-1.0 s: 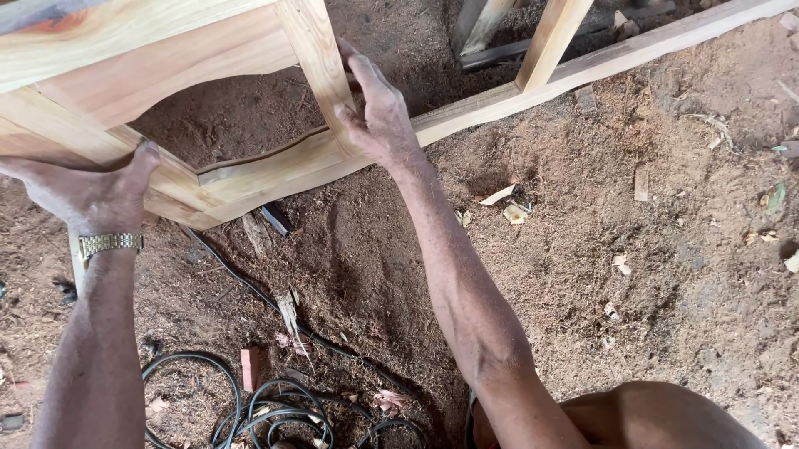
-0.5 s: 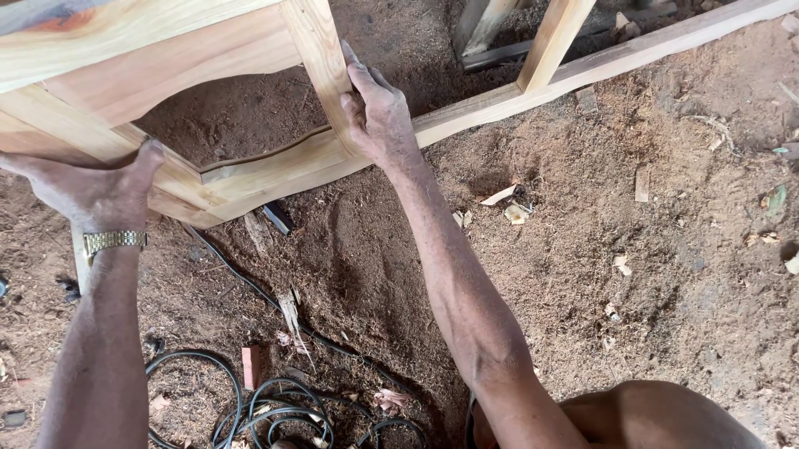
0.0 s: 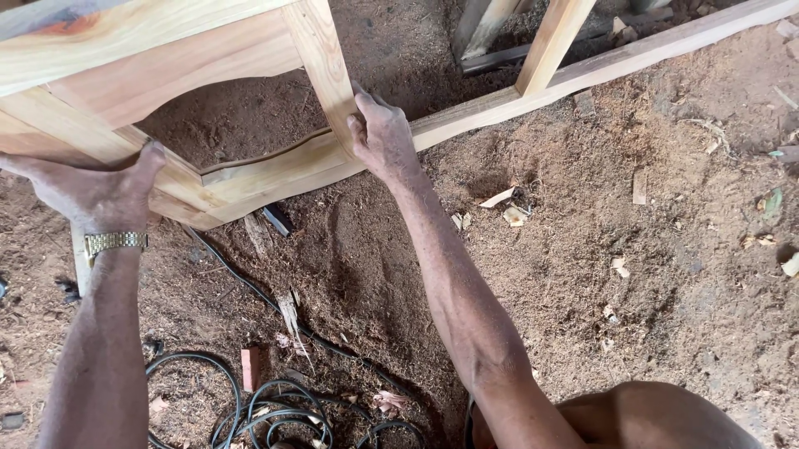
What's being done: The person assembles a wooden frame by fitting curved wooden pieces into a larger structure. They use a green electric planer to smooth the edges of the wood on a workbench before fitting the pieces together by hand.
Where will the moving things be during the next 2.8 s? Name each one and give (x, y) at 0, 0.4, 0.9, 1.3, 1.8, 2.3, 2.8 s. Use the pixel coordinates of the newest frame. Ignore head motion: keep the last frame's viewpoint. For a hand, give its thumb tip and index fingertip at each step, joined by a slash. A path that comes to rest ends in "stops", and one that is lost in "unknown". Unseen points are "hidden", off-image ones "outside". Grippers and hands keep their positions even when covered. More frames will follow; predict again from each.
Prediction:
wooden panel with curved cutout: (202, 72) (204, 73) (204, 74) (203, 76) (216, 78) (271, 252) hidden
left hand: (143, 151)/outside (144, 153)/(3, 155) (145, 154)/(1, 157) (91, 127)/(24, 167) (163, 160)/(24, 149) (247, 281)/(176, 288) unknown
right hand: (353, 114)/(355, 98) (354, 122)/(357, 121) (358, 100)/(354, 96) (351, 87)/(350, 81) (296, 93)/(324, 31) (349, 220)/(384, 175) unknown

